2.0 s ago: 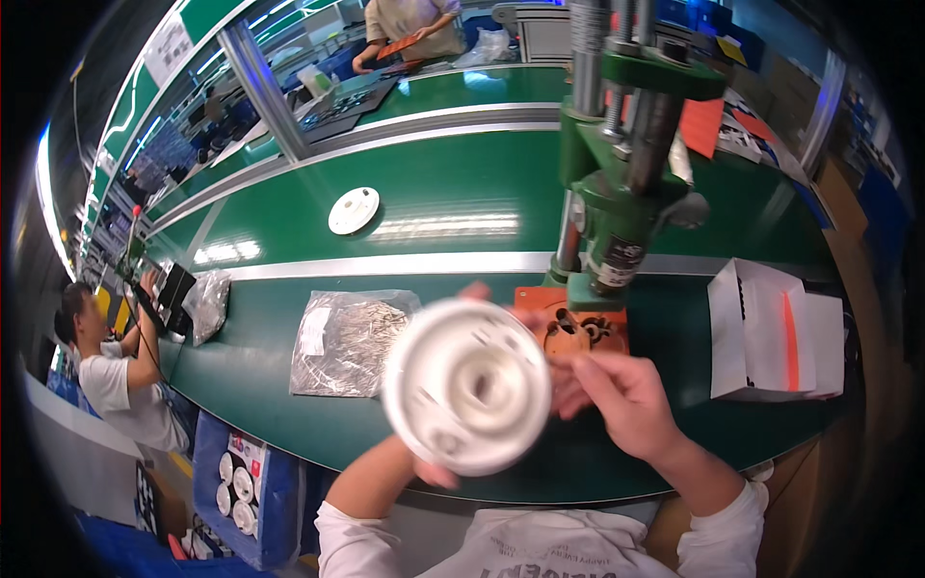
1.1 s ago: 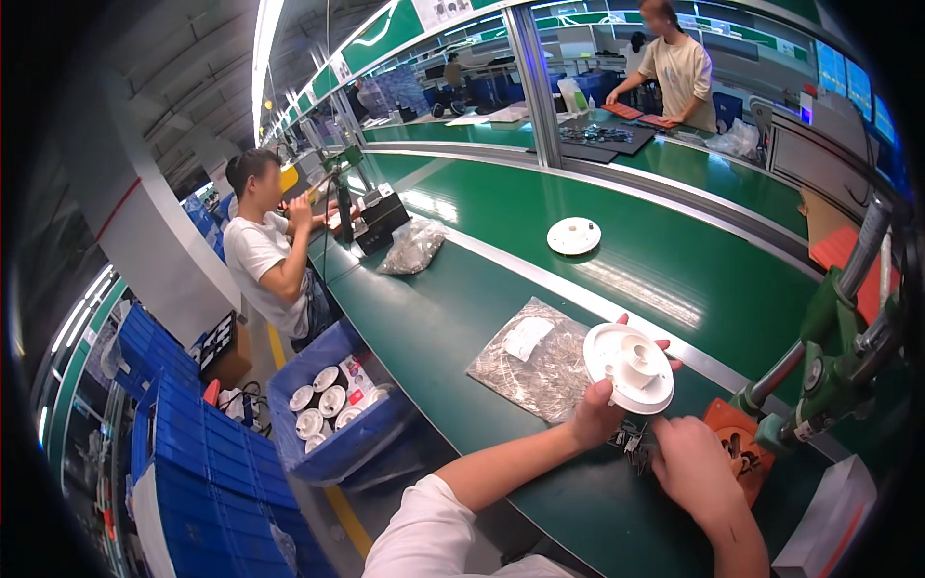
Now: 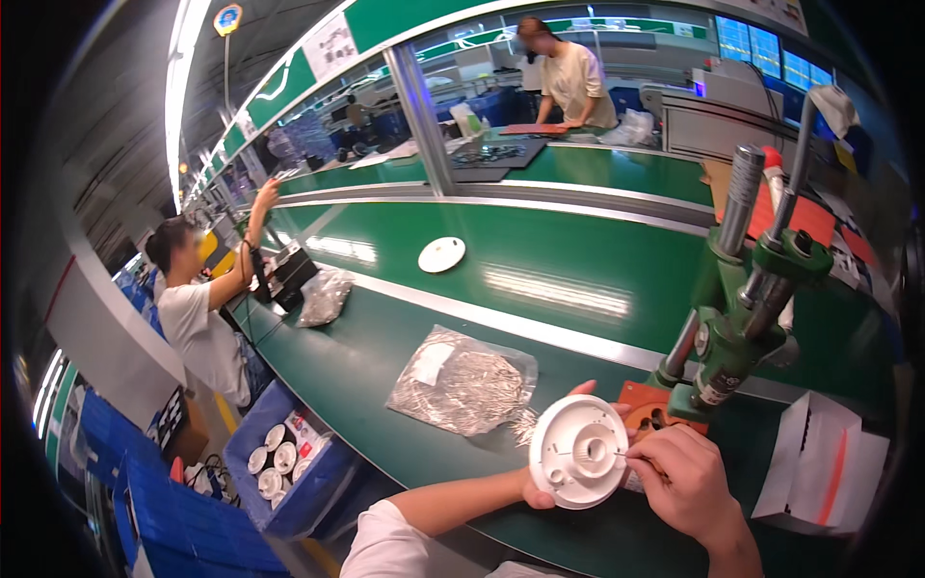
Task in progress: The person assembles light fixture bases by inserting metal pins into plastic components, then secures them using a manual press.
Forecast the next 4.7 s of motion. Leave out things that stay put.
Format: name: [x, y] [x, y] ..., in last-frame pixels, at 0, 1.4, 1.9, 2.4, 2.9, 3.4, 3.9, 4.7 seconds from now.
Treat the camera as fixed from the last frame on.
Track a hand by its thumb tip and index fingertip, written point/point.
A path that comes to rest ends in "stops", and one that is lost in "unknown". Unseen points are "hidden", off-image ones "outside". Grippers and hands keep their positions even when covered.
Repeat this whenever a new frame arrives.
white round plastic fixture base: [580, 451] [574, 461] [572, 465] [588, 465] [560, 421] [506, 363] [515, 370] [508, 373]
small metal pins: [622, 454] [581, 509] [571, 499] hidden hidden hidden hidden hidden
left hand: [541, 503]/[587, 376] [545, 498]/[596, 395] [547, 480]/[605, 406] [557, 529]/[606, 394] [535, 457]/[572, 346] [467, 391]/[500, 319] [473, 390]/[507, 321] [457, 395]/[501, 326]
right hand: [634, 462]/[641, 453] [594, 517]/[597, 503] [594, 520]/[589, 507] [600, 519]/[589, 502] [606, 476]/[601, 468] [562, 435]/[562, 431] [565, 422]/[564, 419] [573, 417]/[567, 404]

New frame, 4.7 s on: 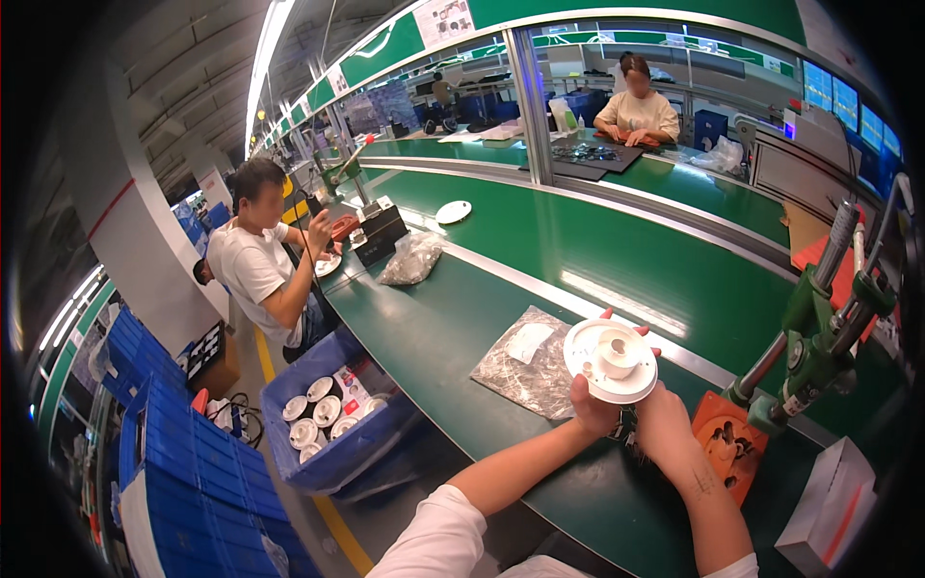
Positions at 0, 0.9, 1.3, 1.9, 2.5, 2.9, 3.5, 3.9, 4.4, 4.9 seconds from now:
white round plastic fixture base: [610, 361] [635, 405] [642, 418] [638, 415] [641, 422] [644, 441] [645, 443] [642, 445] [654, 435] [680, 468]
small metal pins: hidden [675, 429] [668, 437] [669, 447] [676, 453] [658, 473] [658, 468] [664, 462] hidden hidden
left hand: [565, 374]/[604, 317] [600, 425]/[648, 344] [615, 449]/[657, 351] [592, 404]/[669, 366] [592, 458]/[664, 352] [581, 510]/[669, 365] [584, 526]/[661, 370] [609, 506]/[652, 364] [645, 473]/[640, 368] [660, 536]/[675, 413]
right hand: [644, 418]/[642, 405] [686, 437]/[684, 418] [685, 450]/[677, 428] [673, 462]/[675, 448] [683, 465]/[693, 455] [664, 485]/[676, 470] [663, 478]/[669, 465] [667, 476]/[671, 463] [690, 468]/[694, 438] [705, 496]/[726, 453]

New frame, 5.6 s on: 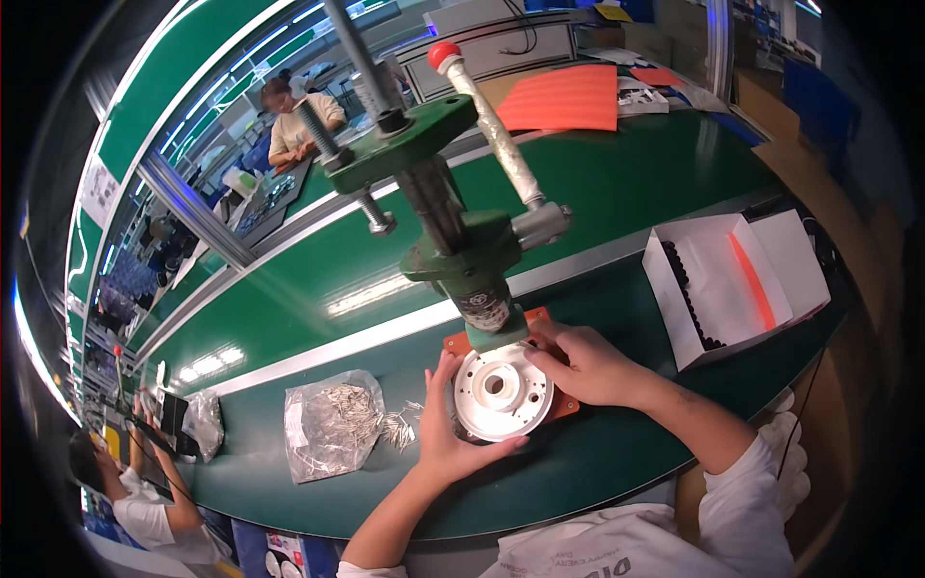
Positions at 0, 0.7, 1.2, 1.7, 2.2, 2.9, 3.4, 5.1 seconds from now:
white round plastic fixture base: [500, 392] [499, 385] [501, 386] [507, 386] [507, 394] [508, 383] [511, 380] [515, 370]
press lever with red knob: [494, 133] [494, 133] [494, 133] [494, 133] [494, 133] [494, 133] [494, 133] [638, 315]
left hand: [522, 447]/[457, 358] [525, 429]/[444, 355] [518, 435]/[452, 350] [524, 434]/[465, 348] [529, 435]/[462, 357] [524, 427]/[464, 345] [527, 424]/[469, 346] [536, 407]/[460, 337]
right hand: [531, 355]/[518, 334] [553, 384]/[534, 329] [535, 421]/[533, 333] [547, 423]/[532, 332] [551, 425]/[528, 338] [551, 419]/[530, 334] [518, 96]/[514, 91] [646, 418]/[656, 399]

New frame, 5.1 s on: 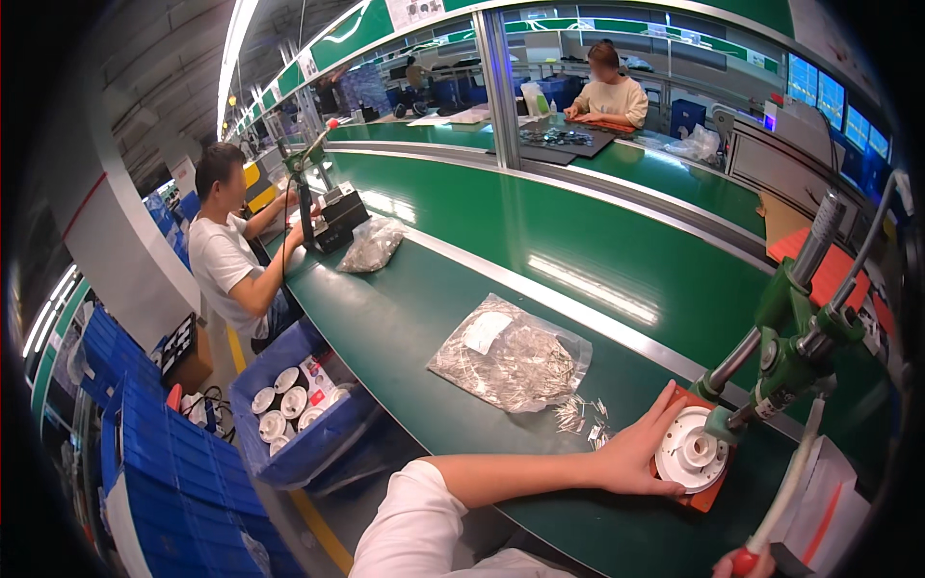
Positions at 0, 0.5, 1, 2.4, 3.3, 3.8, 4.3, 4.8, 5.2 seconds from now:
white round plastic fixture base: [692, 449] [696, 449] [690, 449] [686, 457] [696, 457] [692, 454] [689, 450] [688, 452] [649, 427]
press lever with red knob: [788, 484] [875, 276] [846, 278] stops
small black plastic insert: hidden hidden hidden [747, 488] [723, 469] [720, 462] hidden hidden hidden
left hand: [676, 487]/[681, 392] [676, 493]/[685, 396] [672, 489]/[687, 390] [662, 496]/[684, 404] [679, 497]/[693, 403] [674, 492]/[689, 401] [676, 490]/[696, 395] [673, 490]/[698, 389] [626, 462]/[658, 358]
right hand: [727, 556]/[738, 550] [889, 233]/[879, 234] [860, 379]/[858, 356] [746, 502]/[753, 481] [728, 474]/[736, 454] [721, 473]/[728, 458] [704, 490]/[730, 453] [717, 486]/[731, 459] [724, 484]/[731, 461]

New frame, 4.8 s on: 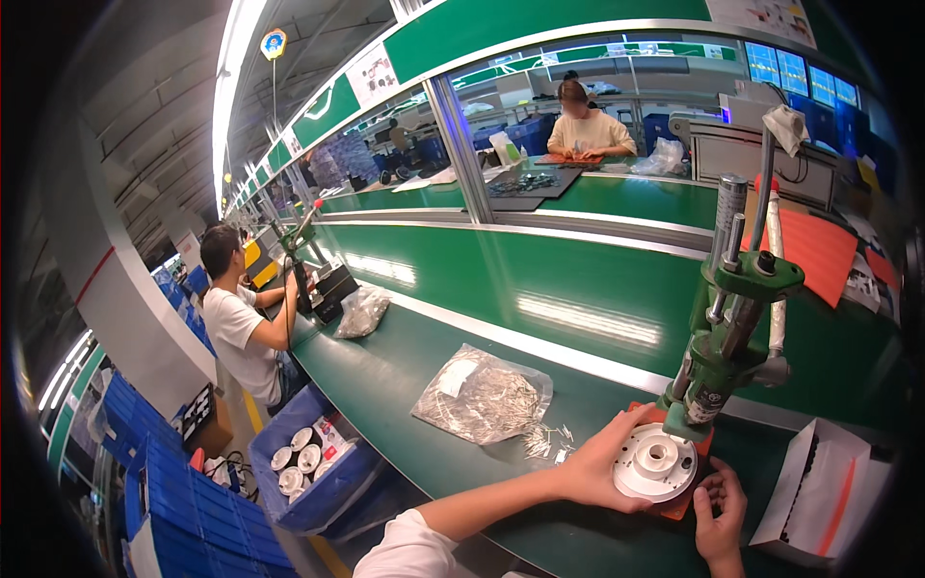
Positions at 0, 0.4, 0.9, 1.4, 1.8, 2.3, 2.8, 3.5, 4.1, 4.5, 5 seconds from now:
white round plastic fixture base: [655, 462] [615, 441] [543, 354] [495, 297] [472, 270] stops
white round plastic fixture base: hidden hidden hidden hidden hidden hidden hidden [573, 533] [471, 382] [468, 391] [471, 397]
left hand: [641, 501]/[653, 402] [585, 478]/[608, 380] [637, 348]/[624, 325] [572, 334]/[577, 303] [535, 347]/[536, 304] [521, 390]/[523, 360] [566, 453]/[581, 446] [567, 566]/[612, 466] [444, 392]/[515, 337] [453, 386]/[536, 344] [457, 392]/[540, 345]
right hand: [696, 491]/[710, 462] [703, 488]/[711, 465] [686, 564]/[693, 569] outside unknown

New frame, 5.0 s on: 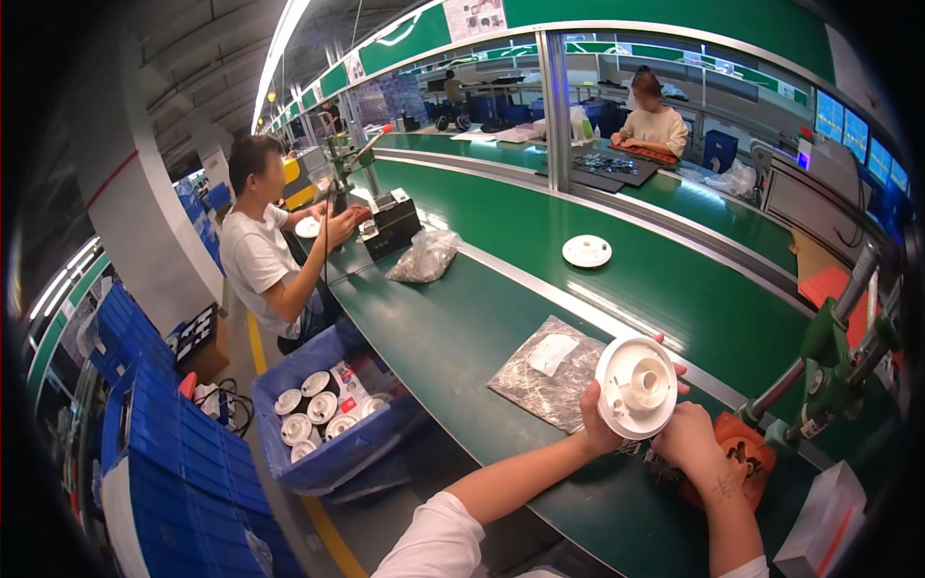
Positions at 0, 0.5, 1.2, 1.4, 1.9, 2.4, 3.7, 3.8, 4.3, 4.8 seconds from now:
white round plastic fixture base: [636, 387] [672, 410] [732, 445] [725, 442] [730, 436] [736, 427] [742, 440] [743, 439] [744, 440] [745, 427]
small metal pins: hidden hidden [726, 452] [715, 458] [714, 468] [700, 483] [706, 472] [706, 470] [706, 469] hidden
left hand: [588, 375]/[658, 338] [607, 390]/[679, 366] [661, 432]/[697, 407] [651, 429]/[696, 415] [659, 430]/[705, 422] [664, 437]/[711, 416] [671, 499]/[702, 406] [672, 500]/[699, 404] [676, 501]/[694, 398] [678, 482]/[689, 384]
right hand: [663, 437]/[663, 431] [693, 475]/[698, 470] [733, 459]/[728, 450] [726, 463]/[718, 455] [719, 475]/[723, 461] [705, 498]/[712, 478] [709, 483]/[715, 475] [708, 481]/[714, 474] [708, 479]/[714, 471] [716, 486]/[726, 440]

